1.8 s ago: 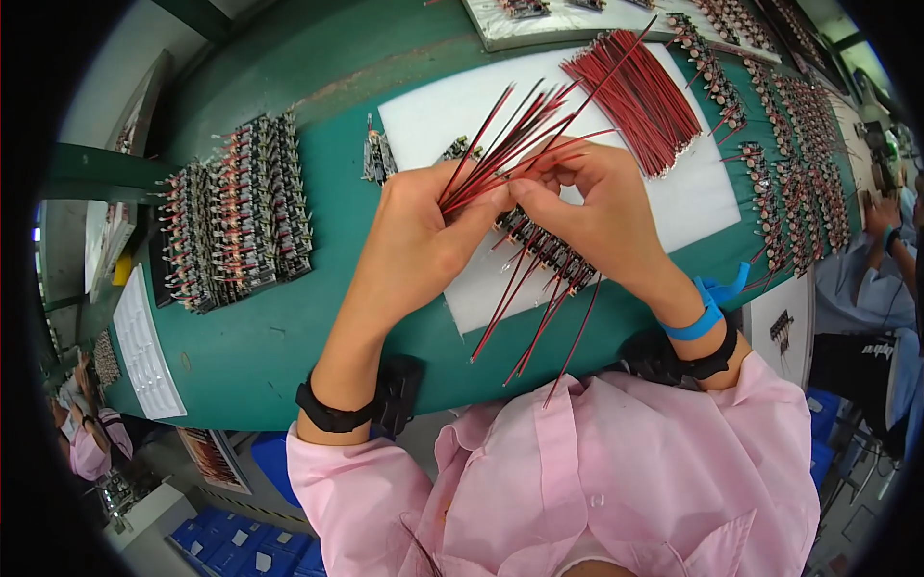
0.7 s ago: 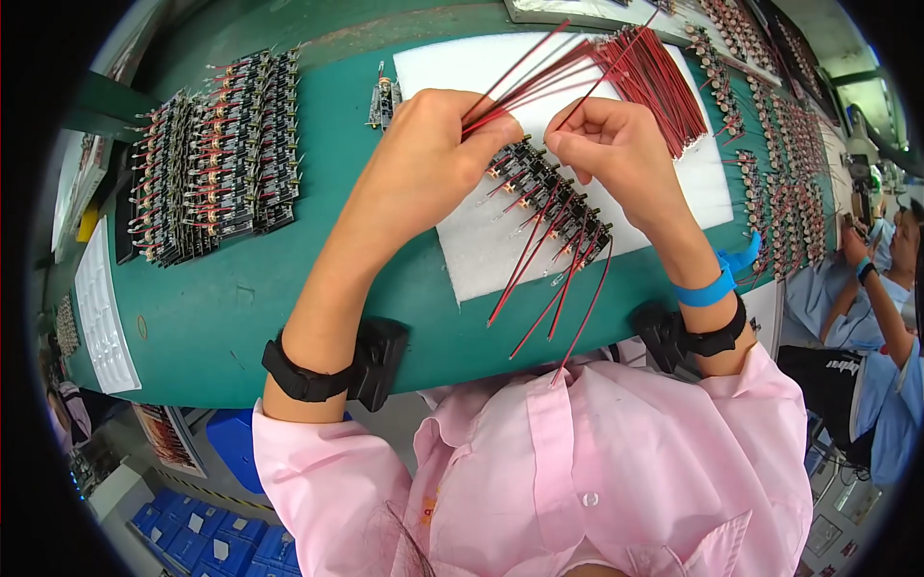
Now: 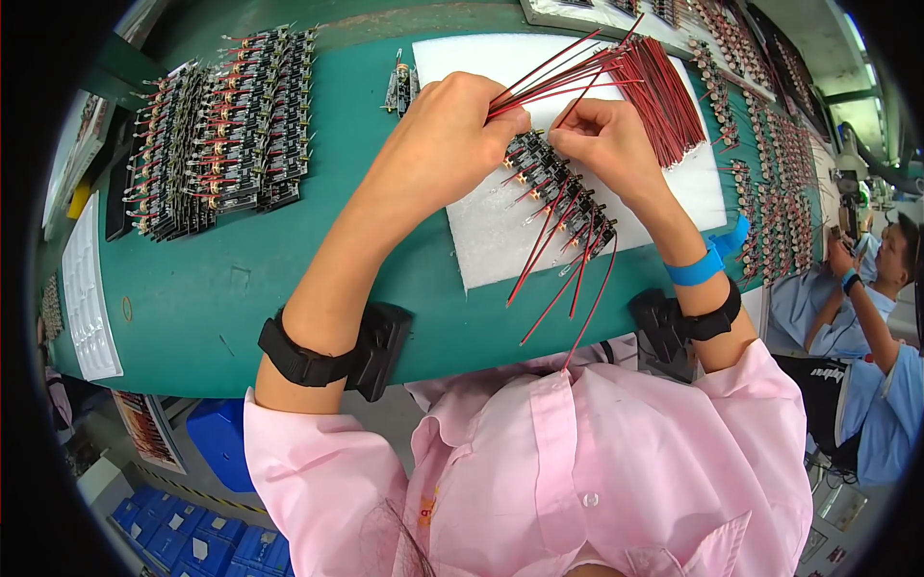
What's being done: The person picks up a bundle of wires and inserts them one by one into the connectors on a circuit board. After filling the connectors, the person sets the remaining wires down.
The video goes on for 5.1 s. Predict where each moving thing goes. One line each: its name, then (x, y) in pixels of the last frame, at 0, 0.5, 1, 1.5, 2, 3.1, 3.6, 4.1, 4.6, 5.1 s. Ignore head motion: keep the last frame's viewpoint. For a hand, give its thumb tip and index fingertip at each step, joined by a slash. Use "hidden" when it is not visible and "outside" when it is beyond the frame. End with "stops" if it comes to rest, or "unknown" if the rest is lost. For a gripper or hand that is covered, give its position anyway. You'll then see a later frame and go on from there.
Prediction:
bundle of red and black wires: (541, 84) (541, 82) (537, 85) (429, 32) (414, 58) (453, 23) (490, 47) (531, 68) (498, 59) (489, 61)
red and black wire: (595, 76) (593, 76) (596, 86) (538, 139) (470, 207) stops
red and black wire: hidden hidden hidden hidden hidden (534, 18) (559, 18) (576, 62) (602, 87) (594, 85)
left hand: (522, 118)/(495, 132) (520, 117)/(493, 132) (521, 116)/(495, 130) (475, 32)/(483, 65) (435, 41)/(471, 60) (502, 58)/(496, 74) (528, 92)/(515, 103) (529, 118)/(515, 120) (544, 85)/(495, 118) (538, 75)/(482, 117)
right hand: (553, 137)/(560, 138) (554, 134)/(559, 135) (555, 136)/(560, 137) (562, 144)/(558, 138) (568, 131)/(558, 126) (520, 80)/(517, 87) (537, 83)/(533, 85) (546, 111)/(549, 114) (569, 150)/(576, 154) (567, 151)/(574, 155)

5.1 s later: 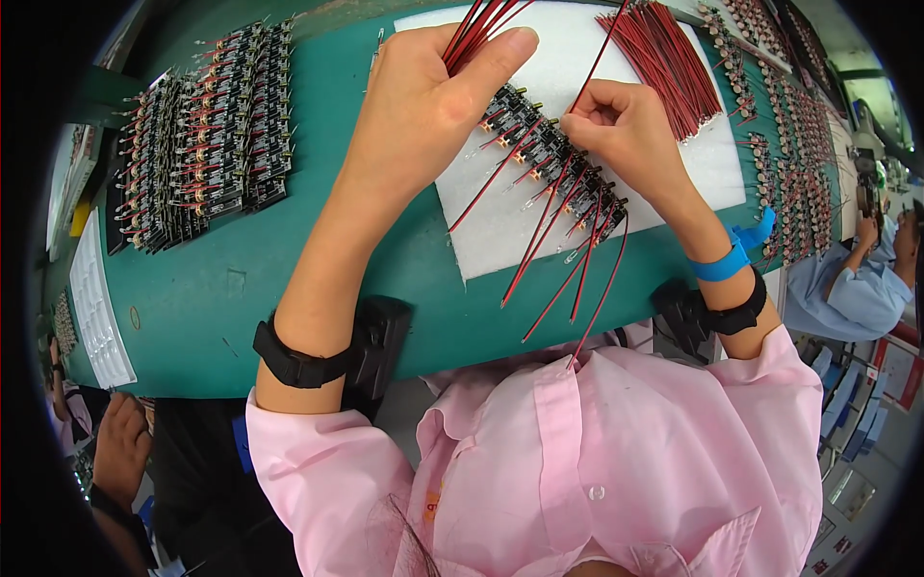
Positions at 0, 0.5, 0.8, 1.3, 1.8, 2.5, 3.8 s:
bundle of red and black wires: (474, 32) (469, 32) (405, 23) (418, 33) (392, 20) (457, 10) (462, 23)
red and black wire: (599, 53) (597, 58) (509, 199) (482, 189) stops
red and black wire: hidden hidden hidden hidden outside outside (556, 16)
left hand: (531, 43)/(471, 94) (515, 37)/(481, 83) (444, 6)/(474, 38) (446, 14)/(500, 28) (434, 12)/(469, 29) (509, 45)/(512, 67) (499, 44)/(474, 65)
right hand: (573, 125)/(580, 130) (569, 126)/(582, 126) (578, 142)/(579, 136) (476, 77)/(488, 88) (498, 40)/(500, 55) (526, 29)/(518, 37) (540, 83)/(549, 87)

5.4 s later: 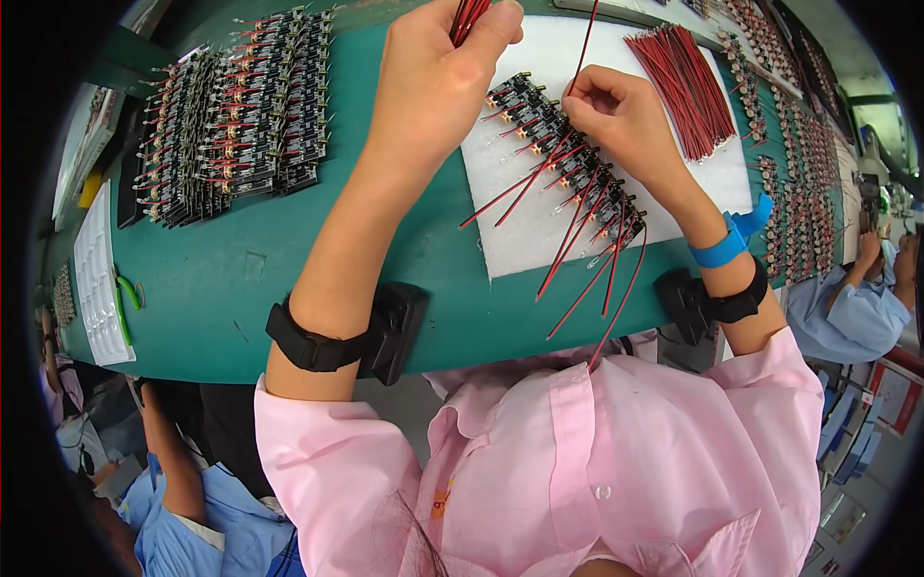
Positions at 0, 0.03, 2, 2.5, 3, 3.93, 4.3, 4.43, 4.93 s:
red and black wire: (586, 40) (584, 40) (588, 46) (590, 55) (587, 57) (595, 58) stops

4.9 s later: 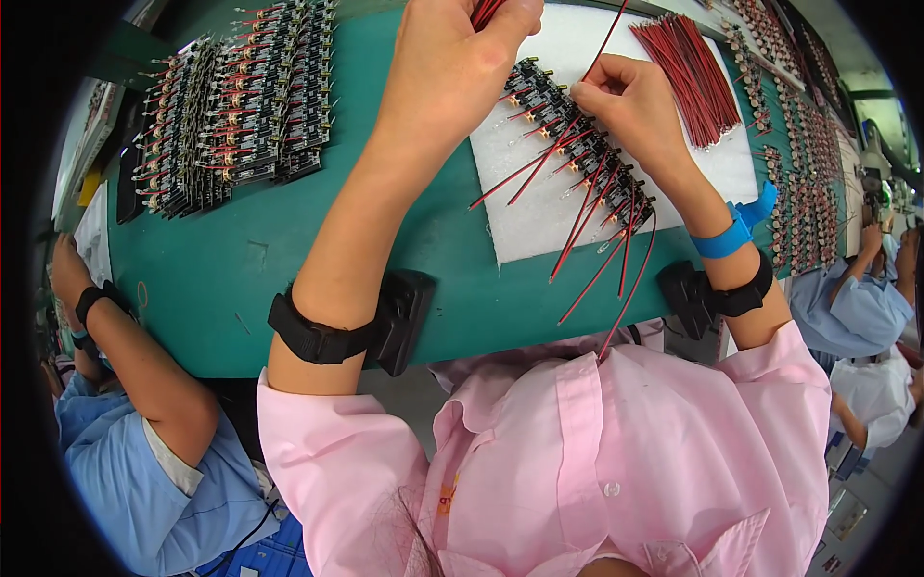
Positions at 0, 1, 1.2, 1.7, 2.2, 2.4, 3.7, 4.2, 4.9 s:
bundle of red and black wires: (460, 15) (427, 18) (431, 20) (429, 15) outside outside (500, 8) (522, 13) (513, 9)
red and black wire: (606, 39) (489, 163) (476, 162) stops
red and black wire: hidden hidden hidden outside outside outside outside outside (585, 14)
right hand: (579, 91)/(591, 101) (582, 112)/(579, 108) (573, 94)/(571, 88) (525, 48)/(523, 59) (542, 28)/(539, 35) (544, 29)/(543, 39) (562, 50)/(561, 60) (561, 55)/(559, 61) (561, 78)/(569, 83)

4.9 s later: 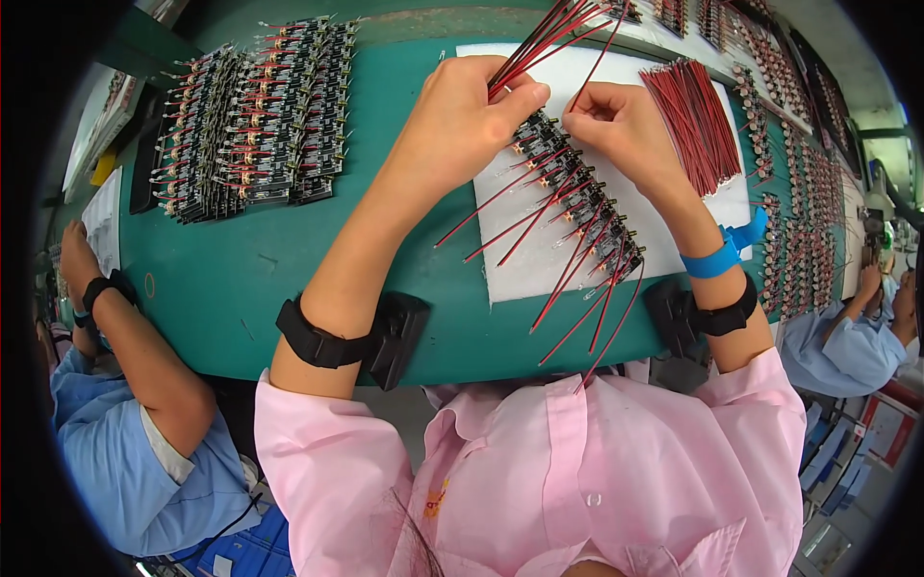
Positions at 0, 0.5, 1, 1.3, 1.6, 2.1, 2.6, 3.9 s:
bundle of red and black wires: (527, 53) (526, 53) (526, 53) (515, 60) (509, 65) (533, 72) stops
red and black wire: (598, 58) (596, 61) (591, 62) (585, 68) (584, 78) (585, 76) hidden (584, 77)
left hand: (547, 91)/(521, 107) (543, 91)/(522, 105) (546, 90)/(520, 105) (545, 86)/(517, 101) (539, 84)/(509, 103) (533, 118)/(513, 106) (531, 121)/(514, 110) (519, 123)/(510, 114)

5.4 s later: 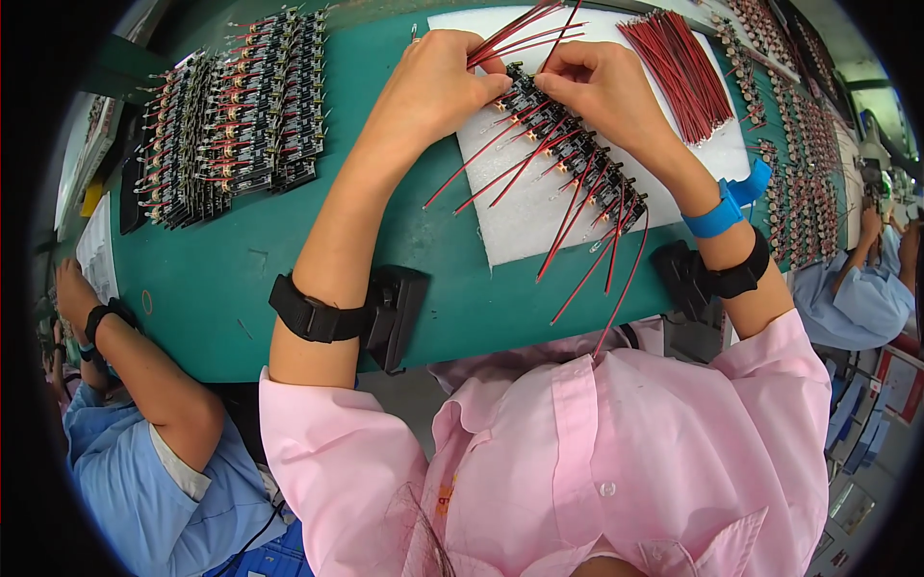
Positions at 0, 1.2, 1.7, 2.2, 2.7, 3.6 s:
bundle of red and black wires: (505, 39) (395, 8) outside outside (479, 13) (496, 27)
red and black wire: (560, 36) (487, 135) stops
red and black wire: hidden (461, 10) outside outside (542, 1) (536, 18)
left hand: (502, 77)/(488, 74) outside (500, 25)/(489, 44) (501, 32)/(488, 48) (492, 39)/(479, 61) (493, 55)/(481, 73)
right hand: (544, 77)/(554, 77) (483, 45)/(499, 55) (507, 10)/(511, 24) (509, 26)/(519, 43) (528, 68)/(541, 75) (532, 63)/(546, 66)

